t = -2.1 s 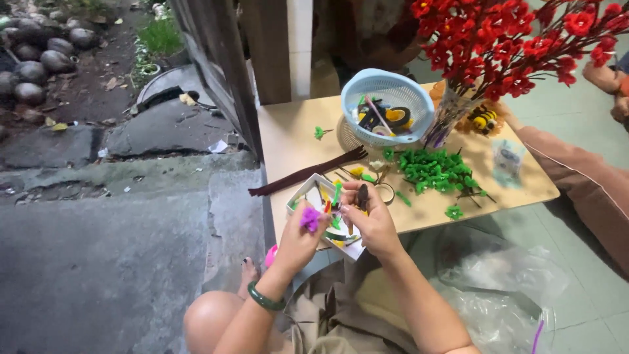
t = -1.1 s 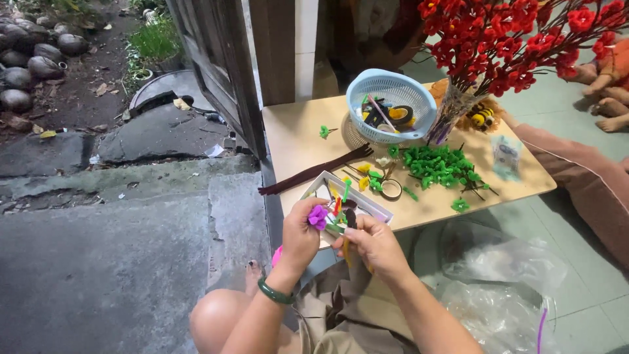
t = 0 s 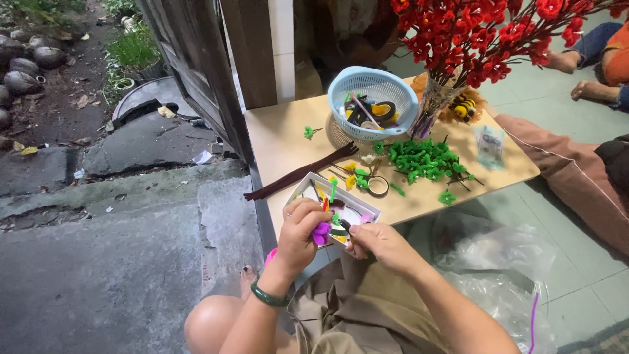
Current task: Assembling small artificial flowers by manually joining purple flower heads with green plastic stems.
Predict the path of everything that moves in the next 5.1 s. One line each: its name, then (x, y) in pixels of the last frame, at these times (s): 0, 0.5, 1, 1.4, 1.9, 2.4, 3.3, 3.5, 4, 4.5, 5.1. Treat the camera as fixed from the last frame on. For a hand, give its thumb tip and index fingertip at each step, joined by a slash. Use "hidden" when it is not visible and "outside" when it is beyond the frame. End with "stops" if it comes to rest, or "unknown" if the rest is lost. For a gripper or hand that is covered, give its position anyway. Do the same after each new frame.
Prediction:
purple artificial flower: (320, 233) (323, 236) (325, 236) (328, 232) (315, 220) (328, 243) (309, 228) (305, 230) (297, 226) (299, 225) (312, 236)
pliers with yellow handles: (352, 234) (354, 236) (355, 233) (361, 231) (352, 207) (337, 223) (342, 216) (341, 214) (335, 214) (342, 212) (346, 214)
left hand: (328, 220)/(332, 218) (332, 228)/(333, 224) (333, 226)/(332, 224) (328, 226)/(330, 231) (315, 214)/(320, 215) (320, 217)/(318, 217) (320, 208)/(325, 221) (318, 206)/(327, 218) (313, 203)/(320, 217) (321, 205)/(323, 220) (322, 210)/(324, 217)
right hand: (351, 226)/(355, 254) (352, 234)/(356, 259) (354, 233)/(372, 250) (355, 237)/(373, 239) (346, 214)/(363, 213) (338, 218)/(336, 245) (340, 218)/(346, 241) (340, 216)/(340, 236) (333, 216)/(340, 236) (336, 216)/(351, 232) (343, 217)/(358, 236)

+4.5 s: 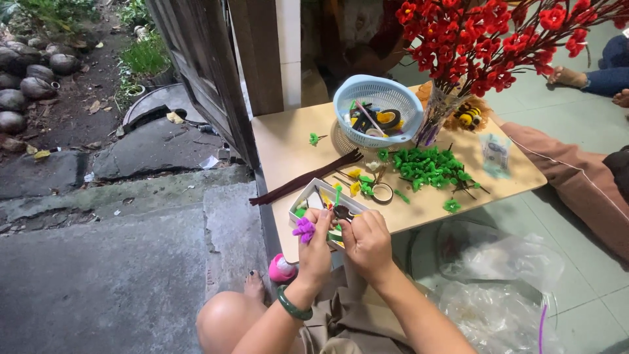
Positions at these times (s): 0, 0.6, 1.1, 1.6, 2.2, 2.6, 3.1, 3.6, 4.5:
purple artificial flower: (304, 229) (316, 241) (341, 251) (335, 243) (327, 246) (346, 246) (351, 244) (355, 243) (345, 245)
pliers with yellow handles: (347, 217) (351, 219) (350, 219) (355, 222) (372, 225) (352, 229) (353, 226) (358, 225) (363, 225)
left hand: (326, 210)/(328, 225) (326, 215)/(329, 222) (337, 219)/(333, 220) (343, 219)/(345, 224) (330, 217)/(332, 225) (336, 219)/(336, 223) (338, 218)/(338, 224) (346, 219)/(346, 222) (347, 223)/(352, 223)
right hand: (340, 221)/(355, 238) (347, 222)/(362, 242) (350, 221)/(362, 246) (353, 222)/(367, 245) (379, 222)/(372, 238) (357, 232)/(361, 252) (359, 230)/(359, 249) (361, 225)/(355, 246) (366, 224)/(367, 249)

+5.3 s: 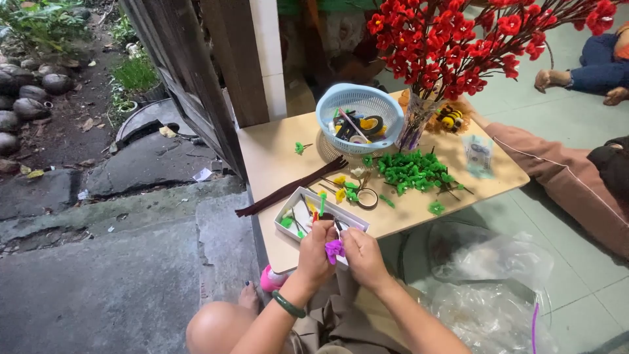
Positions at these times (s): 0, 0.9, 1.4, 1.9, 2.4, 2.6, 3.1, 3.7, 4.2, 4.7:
purple artificial flower: (334, 250) (314, 239) (319, 238) (322, 235) (314, 233) (322, 231) (319, 228) stops
left hand: (333, 231)/(335, 226) (328, 228)/(336, 230) (325, 228)/(337, 229) (325, 226)/(334, 226) (327, 220)/(336, 221) (329, 223)/(336, 220) (327, 228)/(334, 229) (331, 226)/(336, 227) stops
right hand: (344, 231)/(345, 252) (353, 237)/(354, 255) (349, 236)/(358, 255) (344, 229)/(354, 243) (347, 233)/(361, 248) (348, 235)/(360, 249) (349, 235)/(362, 247) stops

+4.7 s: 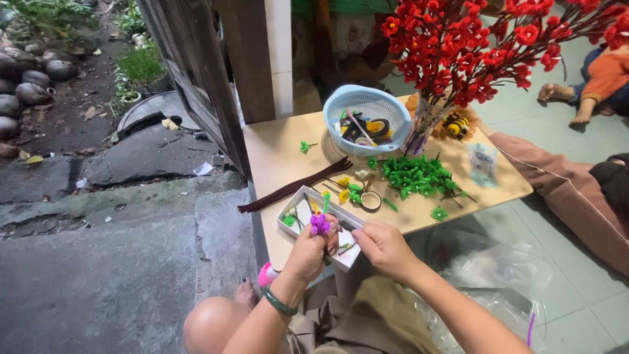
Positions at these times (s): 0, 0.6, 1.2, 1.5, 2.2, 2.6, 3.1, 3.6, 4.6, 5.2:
purple artificial flower: (319, 224) (321, 228) (327, 230) (325, 230) (335, 241) (332, 241) (338, 260) (292, 250) (311, 245) (303, 243)
pliers with yellow handles: (352, 230) (354, 232) (355, 231) (355, 230) (356, 229) (351, 223) (359, 220) (369, 230) (368, 242) (350, 247)
left hand: (336, 223)/(340, 227) (335, 226)/(341, 230) (333, 230)/(346, 231) (332, 231)/(344, 230) (345, 223)/(345, 219) (340, 219)/(340, 217) (343, 238)/(343, 241) (317, 227)/(329, 220) (345, 238)/(343, 260) (337, 236)/(339, 254)
right hand: (358, 232)/(367, 249) (358, 232)/(365, 255) (360, 233)/(369, 253) (358, 233)/(367, 249) (354, 236)/(368, 250) (351, 227)/(363, 244) (363, 221)/(372, 244) (372, 234)/(381, 252) (372, 241)/(373, 266) (355, 248)/(355, 268)

